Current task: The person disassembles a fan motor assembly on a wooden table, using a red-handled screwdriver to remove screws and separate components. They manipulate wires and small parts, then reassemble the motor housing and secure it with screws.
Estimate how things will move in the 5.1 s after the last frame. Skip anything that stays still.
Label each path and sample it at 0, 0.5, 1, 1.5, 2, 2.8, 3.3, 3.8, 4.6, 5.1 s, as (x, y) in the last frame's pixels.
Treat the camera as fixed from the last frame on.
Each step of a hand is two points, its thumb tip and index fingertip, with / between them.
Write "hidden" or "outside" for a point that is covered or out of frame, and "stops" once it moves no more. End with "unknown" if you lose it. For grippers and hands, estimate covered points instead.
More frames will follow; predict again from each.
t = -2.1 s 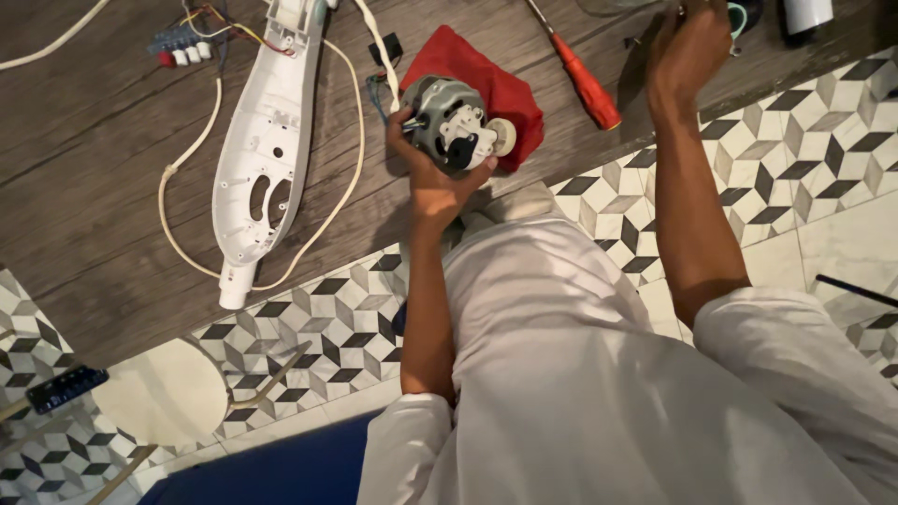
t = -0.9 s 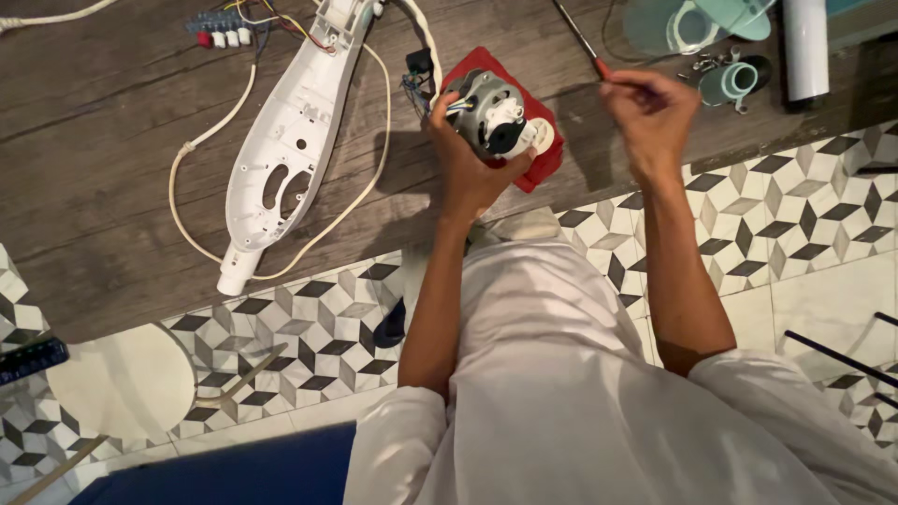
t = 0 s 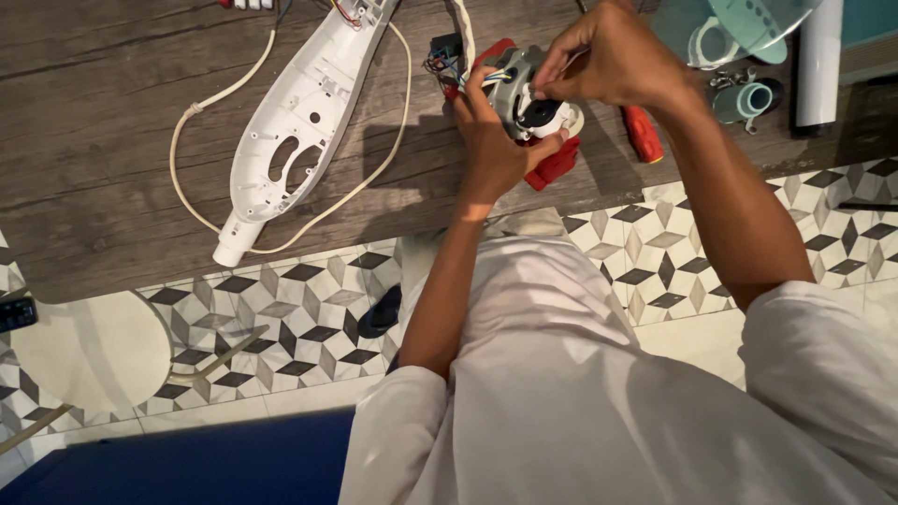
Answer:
red-handled screwdriver: (637, 121) (637, 121) (637, 121) (637, 121) (637, 121) (637, 121) (759, 115) (809, 180) (781, 151) (761, 144)
left hand: (560, 134)/(490, 65) (560, 134)/(486, 68) (561, 134)/(485, 67) (564, 136)/(486, 68) (562, 137)/(487, 67) (568, 131)/(492, 66) (561, 117)/(494, 65) stops
right hand: (548, 91)/(541, 77) (548, 96)/(546, 78) (541, 91)/(540, 73) (529, 87)/(543, 77) (532, 91)/(538, 78) (637, 153)/(659, 129) (784, 158)/(783, 144) (885, 195)/(820, 192) (823, 175)/(783, 178) (761, 161)/(760, 149)

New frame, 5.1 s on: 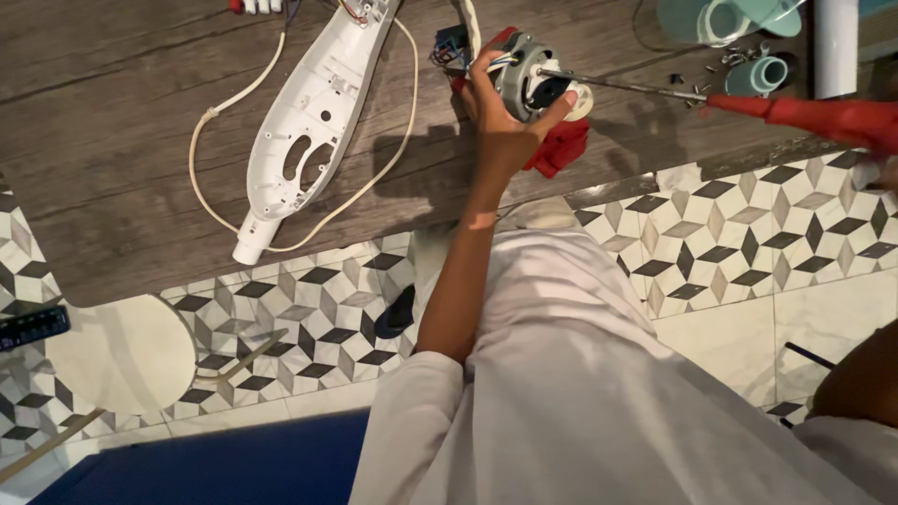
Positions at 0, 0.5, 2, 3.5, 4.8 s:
red-handled screwdriver: (772, 111) (769, 106) (768, 101) (765, 107) (727, 126)
right hand: (774, 141)/(773, 130) (772, 147)/(773, 129) (756, 159)/(759, 122) (742, 181)/(742, 128) (745, 194)/(721, 140)

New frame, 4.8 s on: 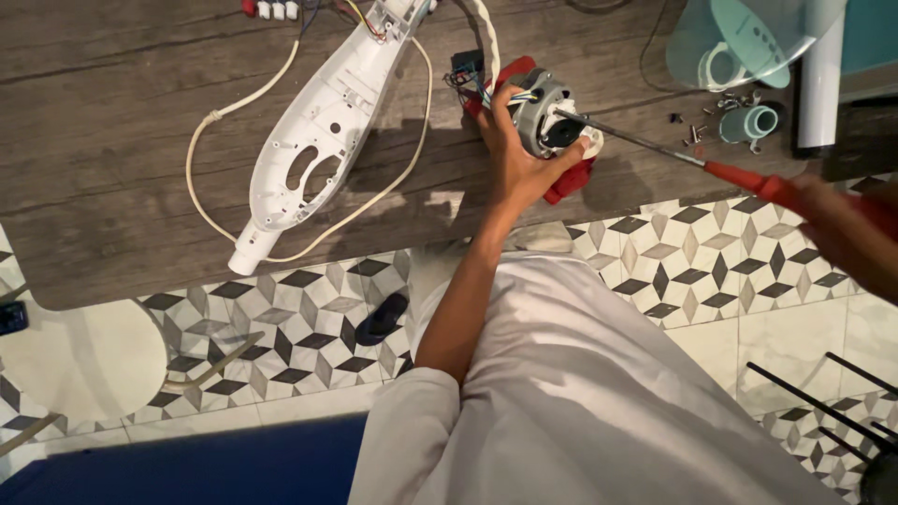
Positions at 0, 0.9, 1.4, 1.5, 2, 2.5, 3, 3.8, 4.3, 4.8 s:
grey fan motor: (550, 118) (500, 144) (514, 134) (521, 126) (534, 124) (523, 119) (514, 124) (519, 115) stops
red-handled screwdriver: (744, 177) (665, 199) (698, 204) (706, 195) (741, 214) (712, 84) (587, 79) (584, 90) stops
left hand: (583, 146)/(515, 87) (533, 159)/(463, 115) (548, 158)/(485, 96) (554, 152)/(491, 88) (568, 156)/(507, 84) (556, 151)/(501, 77) (532, 162)/(488, 85) (536, 148)/(499, 72) stops
right hand: (749, 239)/(730, 187) (765, 241)/(708, 195) (752, 258)/(725, 201) (759, 257)/(734, 199) (788, 268)/(780, 218) (724, 135)/(744, 91) (594, 118)/(613, 96) (538, 162)/(572, 142) (558, 165)/(573, 140) (566, 170)/(572, 134)

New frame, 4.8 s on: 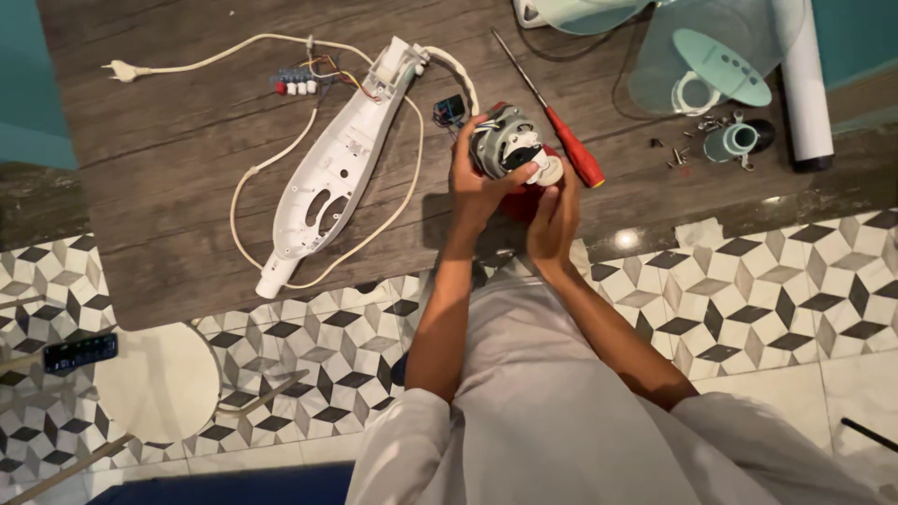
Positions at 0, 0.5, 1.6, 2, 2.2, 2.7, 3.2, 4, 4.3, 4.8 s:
grey fan motor: (508, 146) (515, 151) (519, 157) (503, 163) (497, 159) (489, 170) (491, 170) (480, 176) (484, 182) (487, 194)
red cloth: (522, 201) (522, 201) (522, 201) (522, 201) (522, 201) (522, 201) (522, 201) (522, 201) (536, 149) (555, 127)
left hand: (531, 170)/(489, 119) (542, 174)/(490, 123) (536, 183)/(529, 149) (515, 201)/(516, 171) (506, 199)/(510, 175) (505, 201)/(505, 176) (515, 201)/(509, 178) (491, 200)/(466, 186) (489, 211)/(472, 200) (439, 171)/(441, 175)
right hand: (554, 187)/(558, 159) (580, 186)/(571, 158) (582, 173)/(573, 151) (566, 194)/(555, 165) (543, 163)/(536, 143) (556, 169)/(528, 163) (545, 181)/(534, 168) (522, 236)/(517, 200) (545, 195)/(547, 162) (554, 178)/(555, 154)

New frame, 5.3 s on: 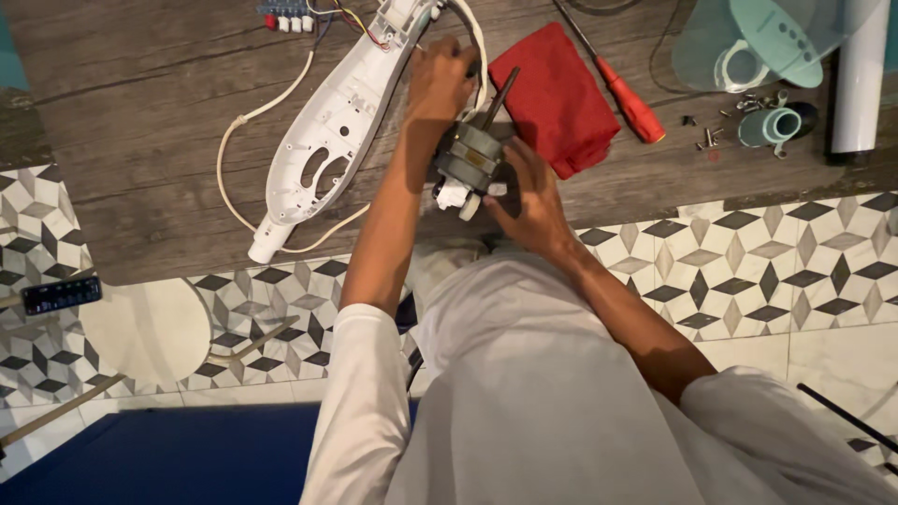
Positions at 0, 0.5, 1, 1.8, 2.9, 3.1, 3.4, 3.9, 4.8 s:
grey fan motor: (469, 160) (466, 163) (444, 163) (472, 165) (504, 121) (506, 121) (507, 126) (515, 115) (524, 107)
black capacitor with wires: (470, 65) (359, 147) (386, 208) (412, 201) (470, 180) (459, 172) (461, 165) (475, 164) (510, 127)
left hand: (471, 84)/(474, 56) (381, 147)/(342, 119) (400, 209)/(382, 197) (417, 217)/(403, 200) (478, 190)/(470, 168) (472, 185)/(475, 163) (454, 181)/(454, 155) (466, 179)/(467, 156) (506, 146)/(501, 103)
right hand: (488, 201)/(509, 148) (457, 239)/(474, 148) (441, 199)/(436, 130) (473, 181)/(478, 123) (528, 140)/(530, 84) (529, 140)/(533, 84) (528, 145)/(532, 88) (538, 134)/(541, 80) (539, 126)/(542, 78)

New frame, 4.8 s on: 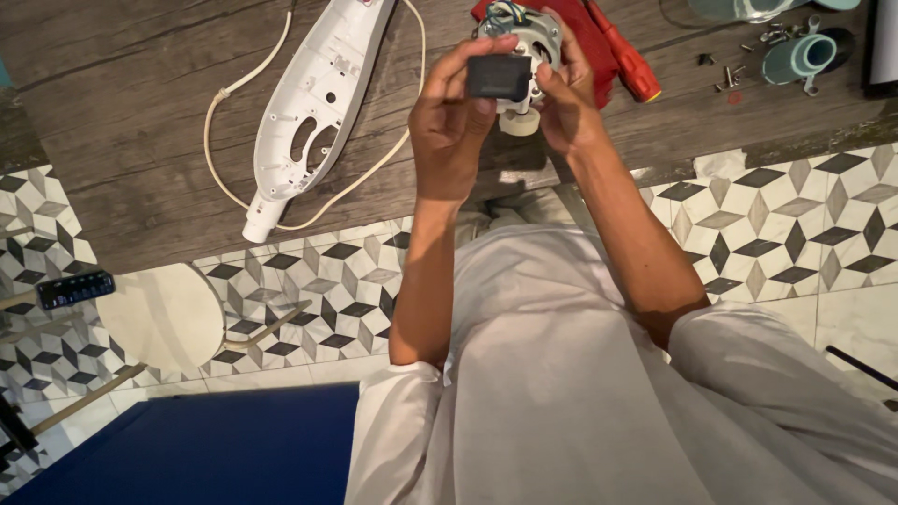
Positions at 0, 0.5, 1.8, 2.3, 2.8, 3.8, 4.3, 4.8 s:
black capacitor with wires: (498, 77) (512, 114) (458, 78) (442, 83) (526, 94) outside (483, 28) (515, 50)
left hand: (492, 101)/(484, 50) (491, 128)/(519, 76) (481, 89)/(455, 42) (442, 106)/(434, 65) (518, 109)/(507, 69) (456, 24)/outside (478, 58)/outside (504, 74)/(509, 37)
right hand: (542, 72)/(545, 13) (548, 70)/(548, 13) (547, 64)/(551, 5) (562, 61)/(560, 13) (552, 64)/(555, 9) (563, 35)/(549, 4) (568, 35)/(552, 3) (561, 43)/(552, 4)

